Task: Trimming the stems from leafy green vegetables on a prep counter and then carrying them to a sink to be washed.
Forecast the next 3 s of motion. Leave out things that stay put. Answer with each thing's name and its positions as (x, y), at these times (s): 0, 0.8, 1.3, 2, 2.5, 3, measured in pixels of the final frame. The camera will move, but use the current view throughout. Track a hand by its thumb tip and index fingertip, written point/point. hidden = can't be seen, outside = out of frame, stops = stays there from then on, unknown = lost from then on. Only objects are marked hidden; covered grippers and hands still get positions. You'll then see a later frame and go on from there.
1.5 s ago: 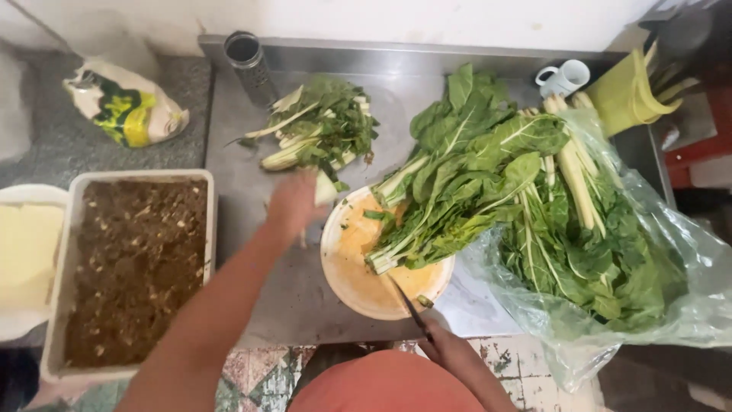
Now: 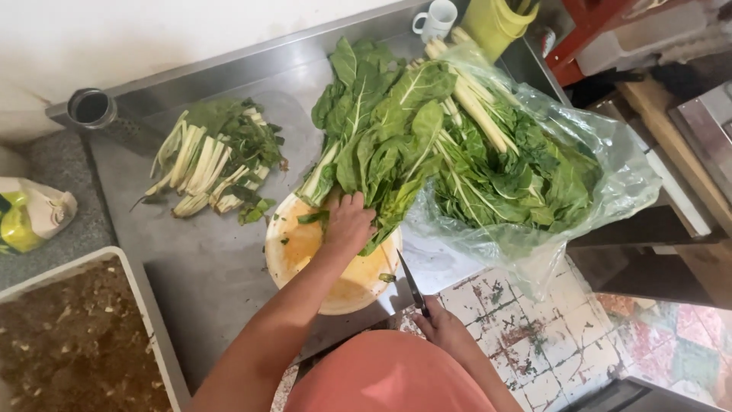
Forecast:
dark-handled kitchen knife: (415, 291) (415, 295) (428, 301) (438, 307) (439, 309) (434, 304)
left hand: (378, 231)/(368, 224) (352, 209)/(349, 216) (347, 255)/(347, 251) (385, 286)/(390, 285) (227, 165)/(227, 154) (372, 252)/(347, 205)
right hand: (416, 315)/(419, 303) (415, 321)/(420, 317) (427, 324)/(432, 322) (436, 330)/(438, 325) (436, 329)/(449, 316) (435, 329)/(436, 326)

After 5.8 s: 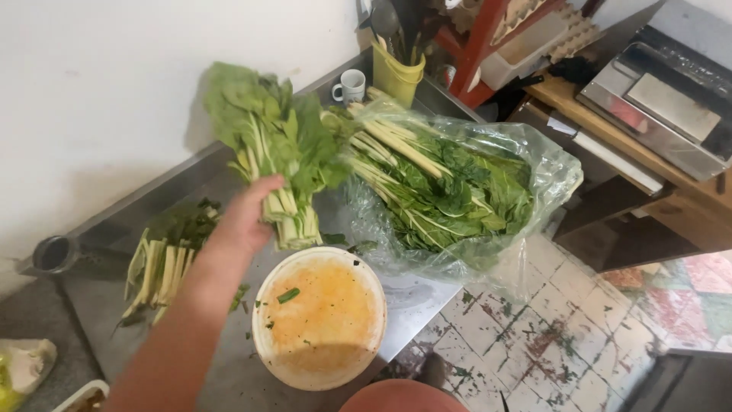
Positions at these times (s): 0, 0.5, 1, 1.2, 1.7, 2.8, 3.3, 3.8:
bunch of leafy chard: (278, 143) (341, 22) (678, 28) outside (707, 239) (494, 215) (461, 177) (470, 200)
dark-handled kitchen knife: hidden hidden hidden (684, 391) (706, 335) outside outside outside
left hand: (273, 198)/(283, 183) (416, 78)/(401, 69) outside outside outside (482, 312)/(459, 279) (459, 234)/(444, 225) (458, 303)/(457, 252)

